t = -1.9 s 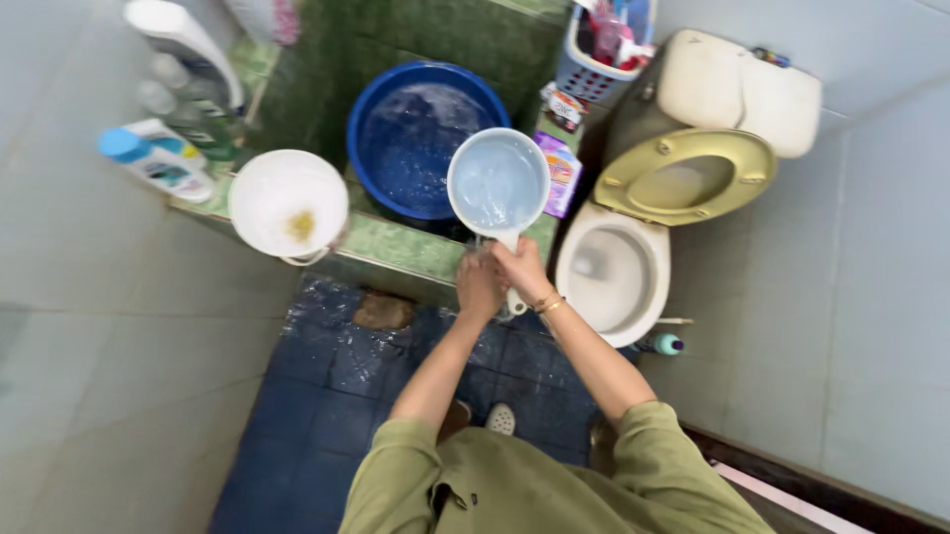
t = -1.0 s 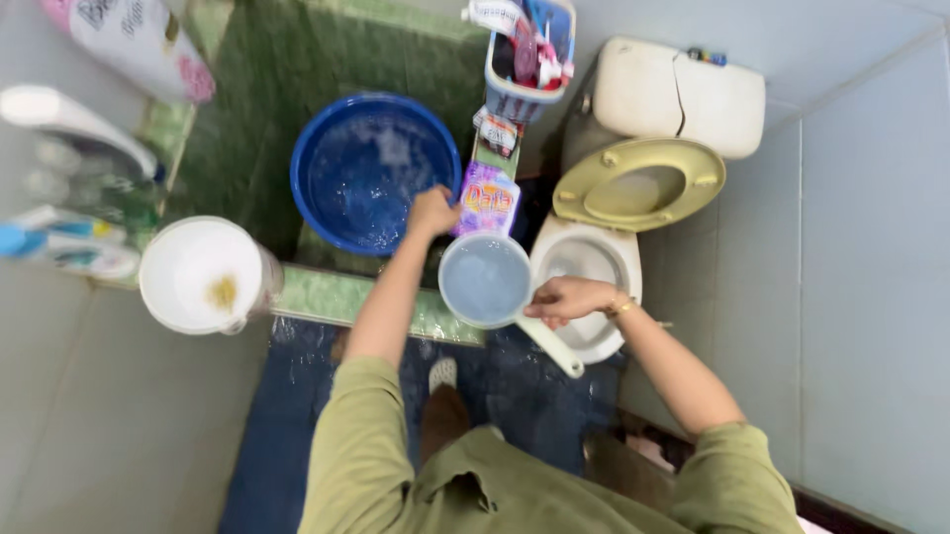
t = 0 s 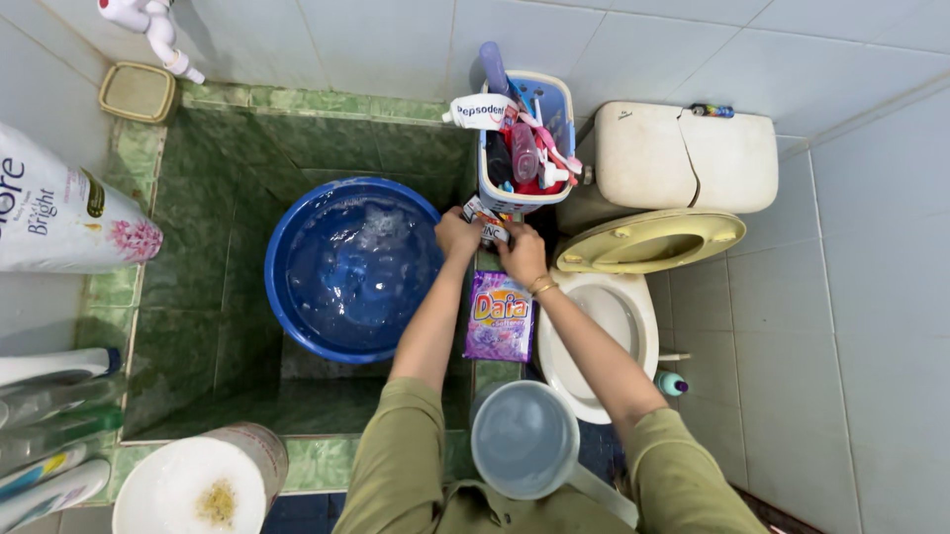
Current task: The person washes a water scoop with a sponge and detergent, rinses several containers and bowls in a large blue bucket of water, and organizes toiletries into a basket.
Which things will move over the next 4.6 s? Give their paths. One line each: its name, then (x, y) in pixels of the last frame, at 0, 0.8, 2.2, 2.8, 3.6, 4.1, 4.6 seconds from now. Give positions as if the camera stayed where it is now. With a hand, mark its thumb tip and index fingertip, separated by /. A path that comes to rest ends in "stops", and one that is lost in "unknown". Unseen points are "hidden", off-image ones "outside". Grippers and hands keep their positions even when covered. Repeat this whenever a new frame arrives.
black and white Zinc sachets: (487, 224) (493, 314) (435, 287) (432, 254) (453, 272) (444, 277) (434, 281)
purple Daia detergent packet: (500, 314) (507, 309) (461, 277) (459, 241) (524, 295) (520, 295) (493, 286)
Pepsodent toothpaste tube: (479, 111) (479, 111) (487, 62) (539, 185) (477, 284) (501, 290) (464, 285)
left hand: (483, 221)/(467, 216) (488, 308)/(484, 303) (422, 272)/(420, 270) (417, 241)/(417, 238) (479, 280)/(472, 267) (493, 284)/(479, 281) (471, 293)/(447, 279)
right hand: (499, 241)/(507, 224) (522, 289)/(525, 282) (497, 78)/(495, 63) (600, 128)/(603, 118) (583, 254)/(587, 252) (504, 316)/(520, 325) (492, 299)/(498, 314)

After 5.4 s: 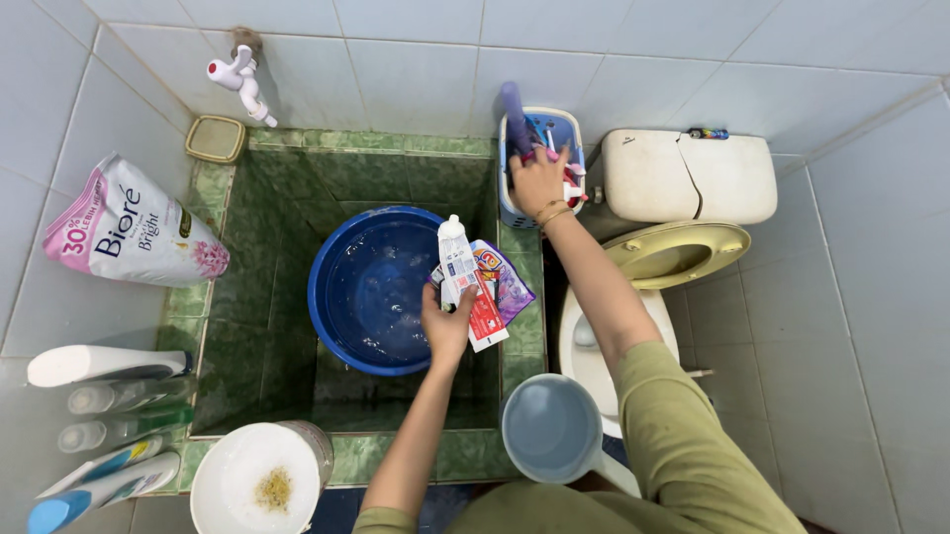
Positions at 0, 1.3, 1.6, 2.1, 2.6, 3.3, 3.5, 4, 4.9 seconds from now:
black and white Zinc sachets: (442, 285) (448, 275) (530, 248) hidden hidden hidden hidden hidden hidden
purple Daia detergent packet: (500, 283) (512, 274) (602, 266) (927, 495) outside outside (887, 506) (882, 474) hidden
Pepsodent toothpaste tube: (469, 283) (475, 274) (562, 257) (890, 484) outside outside (893, 501) (875, 458) hidden
light blue toiletry basket: (540, 163) (530, 169) (521, 111) stops
left hand: (474, 287)/(451, 277) (481, 277)/(461, 272) (559, 262)/(539, 239) (843, 458)/(860, 414) outside outside outside outside outside
right hand: (519, 180)/(518, 163) (569, 197)/(569, 179) (626, 222)/(594, 221) (845, 467)/(850, 437) outside outside (878, 495)/(867, 502) outside (758, 526)/(760, 510)

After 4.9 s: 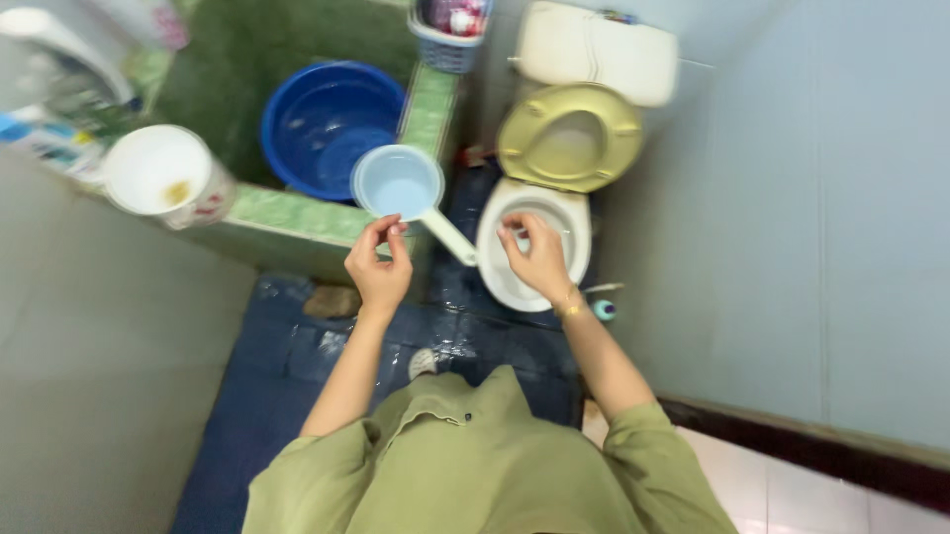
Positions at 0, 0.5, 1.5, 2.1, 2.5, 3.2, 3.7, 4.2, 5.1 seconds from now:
pale blue water scoop: (398, 185) (321, 173) (183, 112) (287, 81) (305, 39) (337, 18) (363, 28) outside outside
light blue toiletry basket: (450, 27) (450, 27) (450, 27) (450, 27) (450, 27) outside outside stops
left hand: (396, 227)/(398, 217) (332, 239)/(306, 224) (229, 167)/(218, 166) (344, 146)/(322, 110) (350, 90)/(335, 66) (374, 83)/(381, 63) (381, 69)/(369, 41) (363, 50)/(343, 29) (371, 34)/outside
right hand: (507, 232)/(512, 223) (371, 210)/(388, 224) (259, 165)/(272, 172) (355, 138)/(361, 144) (361, 104)/(367, 110) (380, 93)/(393, 88) (413, 102)/(419, 103) (392, 70)/(397, 49) outside

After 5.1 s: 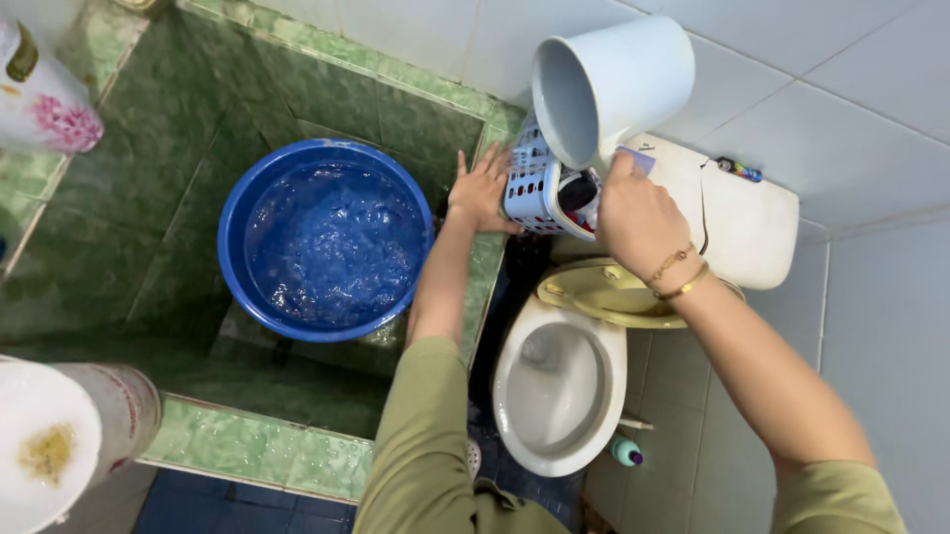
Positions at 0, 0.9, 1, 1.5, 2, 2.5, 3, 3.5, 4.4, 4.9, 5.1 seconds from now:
pale blue water scoop: (609, 92) (780, 121) (773, 136) (731, 203) (609, 190) (404, 150) (334, 247) (266, 273) (416, 471) (383, 433) (383, 433)
light blue toiletry basket: (549, 185) (572, 172) (574, 168) (531, 153) (527, 140) (508, 125) stops
small white bucket: (47, 438) (47, 438) (47, 438) (47, 438) (47, 438) (47, 438) (47, 438) (47, 438) (13, 435) outside outside
left hand: (517, 238)/(505, 165) (559, 196)/(540, 169) (562, 187)/(546, 177) (479, 166)/(470, 173) (475, 164)/(467, 164) (393, 215)/(390, 217) (211, 414)/(209, 400) (192, 469)/(174, 450) (43, 481)/(30, 471) outside outside
right hand: (614, 197)/(623, 173) (683, 268)/(706, 252) (681, 278)/(706, 264) (658, 327)/(683, 318) (579, 335)/(598, 323) (429, 284)/(447, 276) (347, 285)/(356, 284) (306, 311)/(310, 313) (500, 487)/(491, 469) (417, 349)/(418, 346) (428, 346)/(408, 353)

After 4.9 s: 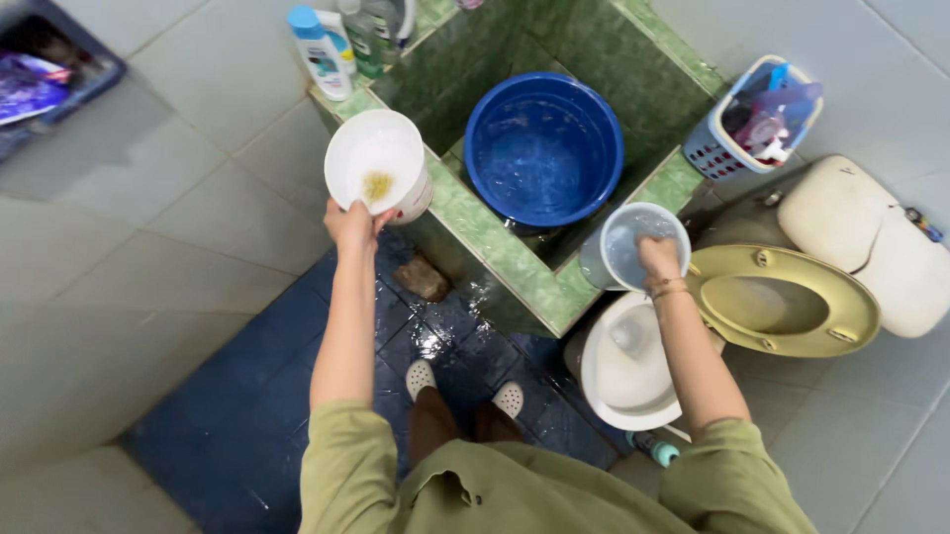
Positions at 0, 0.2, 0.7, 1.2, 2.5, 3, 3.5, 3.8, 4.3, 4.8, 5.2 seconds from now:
small white bucket: (376, 165) (331, 195) (268, 227) (264, 239) (399, 208) (344, 248) (312, 248) (313, 236) (329, 252) (345, 266) (316, 291)
yellowish scrubbing sponge: (377, 185) (377, 185) (377, 185) (377, 185) (388, 206) (478, 197) (451, 155) (511, 201) (431, 153) (456, 159) (402, 121)
left hand: (360, 201)/(352, 184) (313, 238)/(299, 215) (255, 271)/(236, 246) (248, 280)/(228, 257) (370, 240)/(347, 205) (322, 284)/(297, 256) (292, 283)/(267, 259) (289, 270)/(266, 244) (299, 283)/(280, 255) (314, 300)/(293, 272) (290, 330)/(263, 305)
right hand: (633, 233)/(630, 233) (654, 228)/(644, 223) (457, 236)/(485, 201) (362, 126)/(419, 83) (398, 188)/(383, 194) (457, 202)/(480, 169) (439, 172)/(442, 141) (501, 201)/(520, 177) (426, 176)/(430, 134) (448, 159)/(462, 134) (400, 130)/(411, 100)

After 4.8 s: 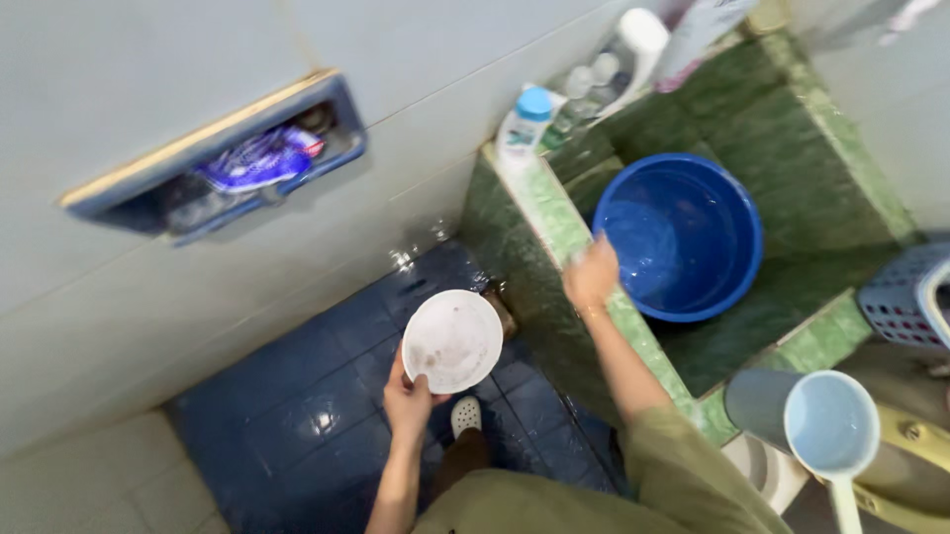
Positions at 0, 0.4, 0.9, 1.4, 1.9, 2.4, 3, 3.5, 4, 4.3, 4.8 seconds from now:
pale blue water scoop: (815, 420) (815, 420) (815, 420) (815, 420) (815, 420) (815, 420) (777, 422) (814, 436) (782, 489) (774, 496) (770, 484)
small white bucket: (453, 341) (420, 361) (428, 331) (476, 291) (552, 232) (543, 228) stops
yellowish scrubbing sponge: (591, 260) (550, 212) (599, 273) (585, 275) (614, 344) (650, 417) (643, 432) (659, 423) (675, 414) (774, 383) (682, 396)
left hand: (422, 376)/(406, 340) (393, 404)/(371, 369) (401, 367)/(382, 333) (444, 326)/(435, 284) (530, 266)/(521, 226) (538, 293)/(524, 263) (752, 445)/(752, 442) (779, 449)/(763, 469) (682, 466)/(676, 492) (668, 471)/(663, 501) (666, 465)/(658, 489)
right hand: (579, 255)/(600, 234) (541, 216)/(561, 190) (582, 272)/(604, 250) (572, 283)/(589, 256) (599, 351)/(620, 324) (636, 430)/(652, 404) (636, 449)/(645, 423) (711, 412)/(710, 396) (665, 424)/(677, 394) (758, 388)/(762, 359) (672, 409)/(674, 391)

